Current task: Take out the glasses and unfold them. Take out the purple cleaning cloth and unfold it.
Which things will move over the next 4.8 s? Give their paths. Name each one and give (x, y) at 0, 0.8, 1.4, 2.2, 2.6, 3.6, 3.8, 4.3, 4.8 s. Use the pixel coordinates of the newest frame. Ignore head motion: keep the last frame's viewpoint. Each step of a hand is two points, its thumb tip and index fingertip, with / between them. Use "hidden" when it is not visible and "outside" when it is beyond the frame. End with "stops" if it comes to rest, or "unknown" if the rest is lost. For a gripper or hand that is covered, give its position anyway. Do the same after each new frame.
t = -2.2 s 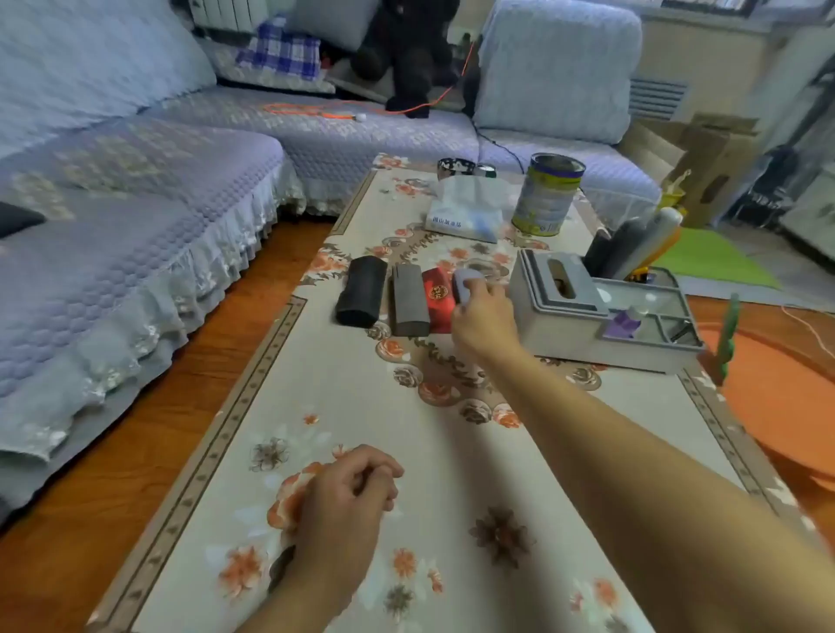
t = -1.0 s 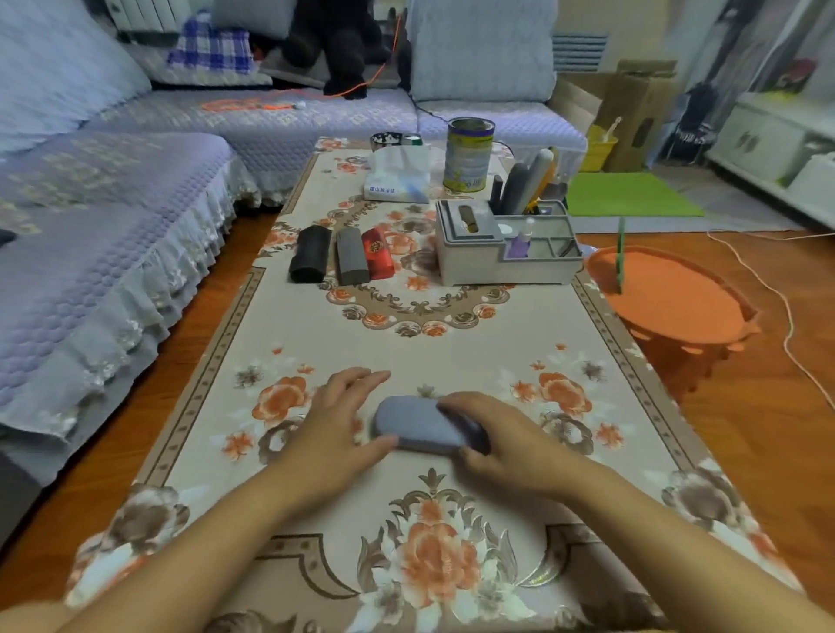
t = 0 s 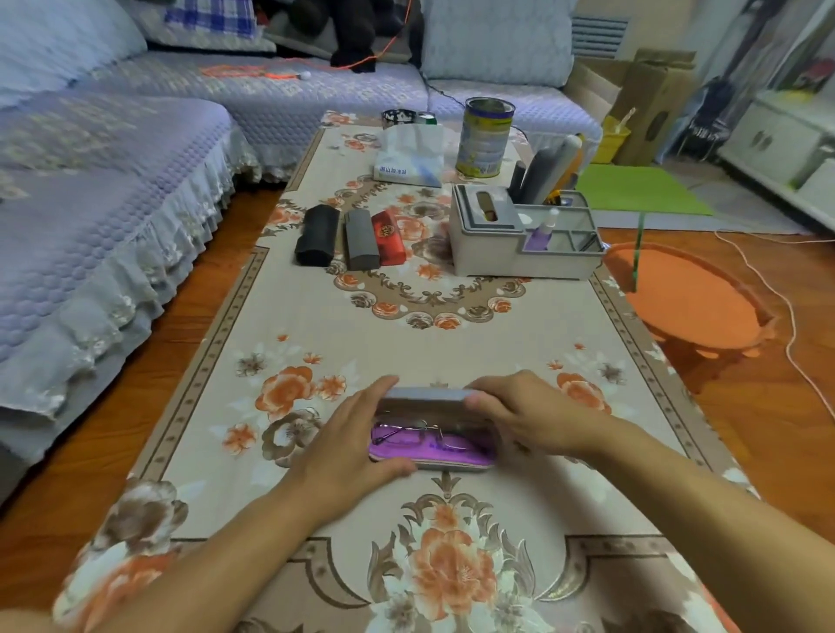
blue-grey glasses case: (432, 429) (425, 412) (412, 379) (410, 351) (410, 351) (410, 351) (405, 351) (400, 368) (395, 364)
thin metal-framed glasses: (429, 433) (424, 418) (489, 367) (472, 420) (482, 421) (479, 415) (472, 414) stops
purple cleaning cloth: (432, 448) (432, 448) (432, 448) hidden hidden hidden hidden (403, 385) (404, 376)
left hand: (417, 461)/(400, 375) (403, 441)/(385, 363) (391, 409)/(368, 341) (455, 444)/(487, 452) (418, 447)/(428, 445) (377, 396)/(385, 385) (367, 385)/(368, 354) (356, 432)/(374, 399) (355, 421)/(368, 391)
right hand: (463, 396)/(466, 412) (483, 407)/(469, 406) (556, 363)/(549, 361) (482, 441)/(483, 439) (441, 503)/(411, 457) (527, 423)/(526, 439) (541, 398)/(541, 398) (449, 365)/(436, 369) (465, 366)/(457, 370)

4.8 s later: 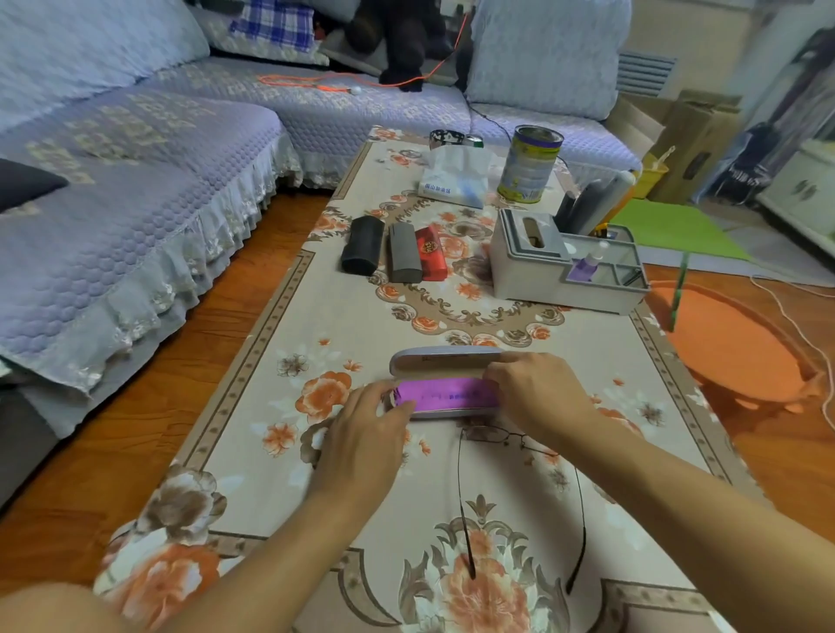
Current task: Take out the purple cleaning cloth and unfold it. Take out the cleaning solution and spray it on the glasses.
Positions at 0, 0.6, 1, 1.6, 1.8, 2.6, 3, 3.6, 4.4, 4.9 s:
blue-grey glasses case: (446, 382) (447, 358) stops
purple cleaning cloth: (445, 394) (485, 356) (406, 454) (378, 445) (384, 462) (410, 430) (376, 423) (409, 402) stops
purple spray bottle: (586, 268) (586, 268) (586, 268) (586, 268) (586, 268) (586, 268) (586, 268) (586, 268) (586, 268) (577, 311)
left hand: (391, 433)/(406, 405) (404, 382)/(410, 337) (396, 409)/(410, 394) (401, 406)/(422, 394) (402, 421)/(416, 416) (356, 406)/(343, 425) (318, 378)/(320, 384) (311, 387)/(334, 382) (393, 392)/(377, 370) (418, 404)/(407, 369)
right hand: (506, 391)/(498, 394) (500, 325)/(491, 332) (429, 362)/(430, 373) (409, 385)/(399, 412) (418, 410)/(412, 427) (467, 364)/(447, 377) (441, 369)/(427, 387) (543, 357)/(524, 350) (581, 254)/(603, 250) (601, 279)/(595, 287)

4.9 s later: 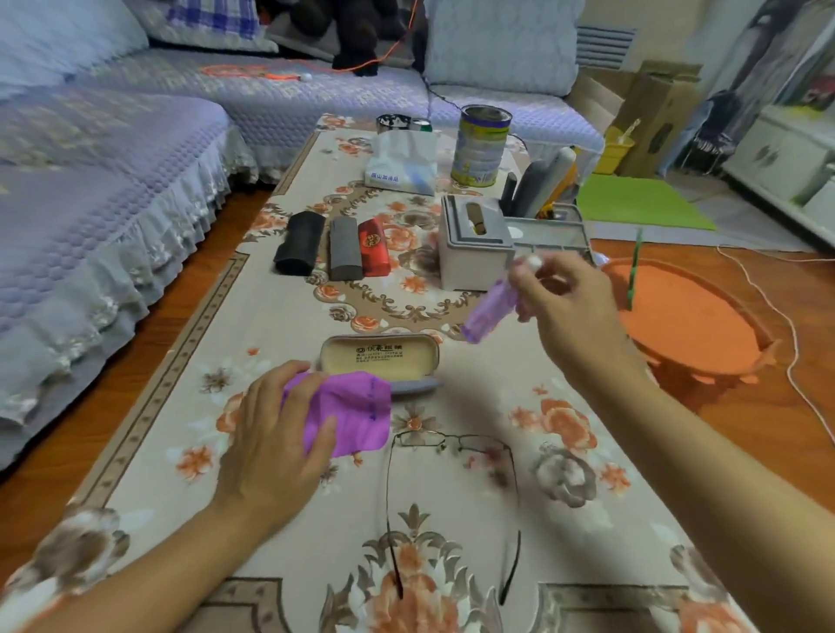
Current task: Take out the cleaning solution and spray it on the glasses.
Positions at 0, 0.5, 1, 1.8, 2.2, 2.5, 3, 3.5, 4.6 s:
thin metal-framed glasses: (450, 442) (450, 442) (450, 442) (450, 442) (450, 442) (447, 442) (449, 482) (536, 398) (703, 377)
purple spray bottle: (497, 304) (324, 514) (340, 434) (483, 548) (652, 564) (687, 590) (736, 592) outside outside
small clear bottle cap: (534, 262) (382, 457) (551, 317) (559, 326) (564, 330) (564, 330) (564, 330) (564, 330) hidden
left hand: (333, 417)/(325, 379) (374, 499)/(348, 494) (375, 444)/(356, 449) (470, 560)/(481, 480) (373, 459)/(390, 436) (376, 435)/(406, 432) (386, 497)/(389, 493) (486, 433)/(495, 418) (627, 388)/(619, 378)
right hand: (519, 268)/(514, 277) (394, 445)/(388, 451) (541, 322)/(543, 308) (503, 457)/(467, 446) (626, 429)/(603, 436) (636, 443)/(595, 440) (672, 447)/(632, 462) (711, 561)/(668, 542) outside/(752, 575)

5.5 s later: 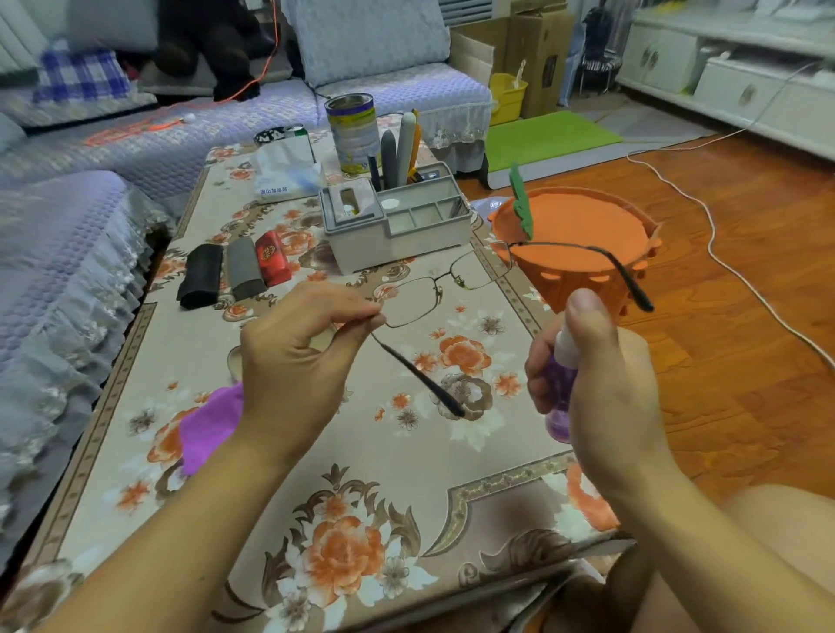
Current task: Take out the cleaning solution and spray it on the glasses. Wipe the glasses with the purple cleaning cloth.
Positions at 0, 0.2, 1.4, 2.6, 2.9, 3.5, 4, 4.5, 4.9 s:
thin metal-framed glasses: (442, 283) (453, 292) (458, 283) (445, 295) (354, 378) (260, 401) (258, 389) (203, 358) (208, 359)
purple cleaning cloth: (211, 426) (211, 426) (211, 426) (211, 426) (211, 426) (211, 426) (211, 426) (211, 426) (188, 421)
purple spray bottle: (562, 385) (554, 389) (510, 410) (561, 378) (510, 350) (407, 280) (413, 260) (405, 263) (405, 263)
left hand: (373, 314)/(372, 307) (382, 317)/(380, 314) (393, 313)/(401, 311) (377, 323)/(382, 322) (290, 390)/(295, 393) (158, 412)/(179, 414) (160, 399)/(179, 399) (117, 396)/(118, 381) (121, 397)/(116, 385)
right hand: (582, 297)/(529, 371) (567, 301)/(519, 373) (514, 341)/(486, 410) (581, 287)/(531, 359) (493, 361)/(491, 309) (402, 286)/(407, 267) (406, 280)/(428, 253) (301, 412)/(291, 409) (276, 404)/(268, 407)

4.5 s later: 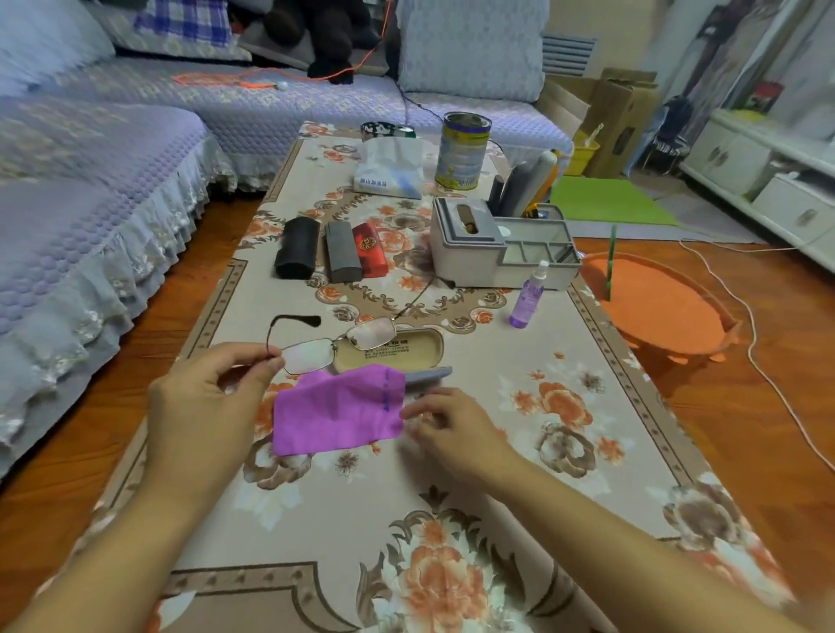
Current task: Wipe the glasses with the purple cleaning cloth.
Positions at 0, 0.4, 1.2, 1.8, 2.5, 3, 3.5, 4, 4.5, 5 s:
thin metal-framed glasses: (341, 343) (350, 347) (520, 494) (536, 564) (459, 560) (487, 510) (486, 521) (480, 537) (471, 556) (463, 564)
purple cleaning cloth: (339, 410) (346, 405) (491, 432) (447, 540) (425, 535) (511, 376) (488, 397) (405, 502) (402, 520) (400, 521)
left hand: (271, 363)/(277, 348) (278, 365)/(282, 353) (443, 471)/(444, 464) (454, 486)/(458, 486) (432, 459)/(440, 454) (429, 457)/(429, 452) (422, 453)/(434, 453) (420, 454)/(434, 454) (432, 459)/(435, 455) (438, 469)/(435, 460)
right hand: (411, 423)/(398, 416) (391, 408)/(379, 408) (525, 402)/(538, 408) (454, 534)/(460, 515) (474, 533)/(442, 543) (530, 393)/(535, 395) (530, 366)/(543, 375) (463, 465)/(468, 483) (440, 514)/(432, 517) (421, 515)/(429, 534)

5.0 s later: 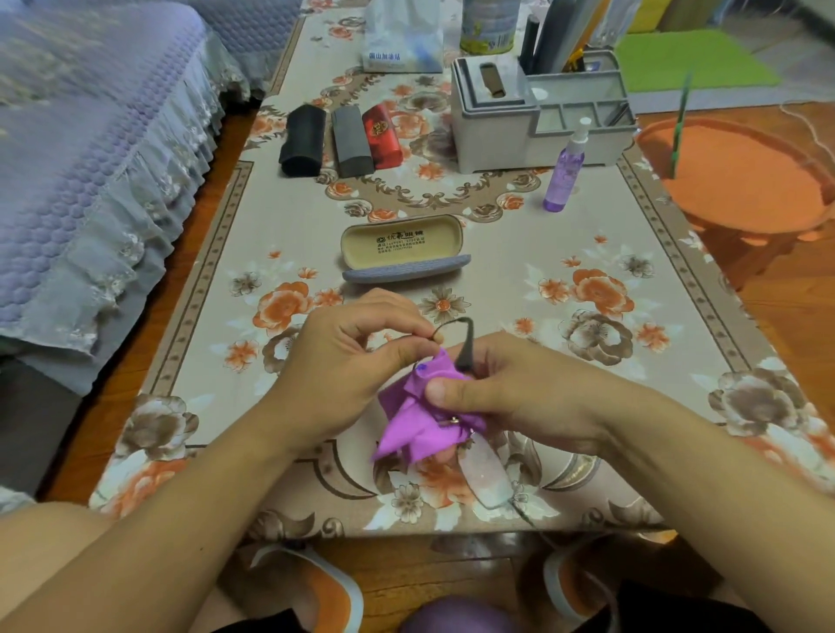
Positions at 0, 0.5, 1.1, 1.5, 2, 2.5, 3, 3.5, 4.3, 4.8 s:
thin metal-framed glasses: (465, 437) (464, 455) (437, 428) (454, 437) (459, 442) (460, 449) (480, 447) (484, 449) (457, 451) (474, 436)
purple cleaning cloth: (424, 411) (425, 422) (414, 410) (415, 412) (418, 419) (423, 421) (434, 409) (430, 404) (438, 426) (428, 405)
left hand: (438, 347)/(436, 338) (447, 363)/(453, 360) (422, 331)/(425, 327) (430, 341)/(436, 337) (438, 353)/(443, 349) (446, 357)/(452, 354) (448, 355)/(449, 354) (443, 359)/(443, 354) (448, 355)/(453, 349) (440, 346)/(448, 341)
right hand: (422, 392)/(430, 409) (443, 451)/(427, 425) (440, 412)/(408, 416) (442, 409)/(404, 408) (437, 411)/(417, 414) (422, 436)/(417, 405) (418, 403)/(414, 394) (422, 403)/(423, 384) (440, 427)/(429, 424) (415, 386)/(408, 382)

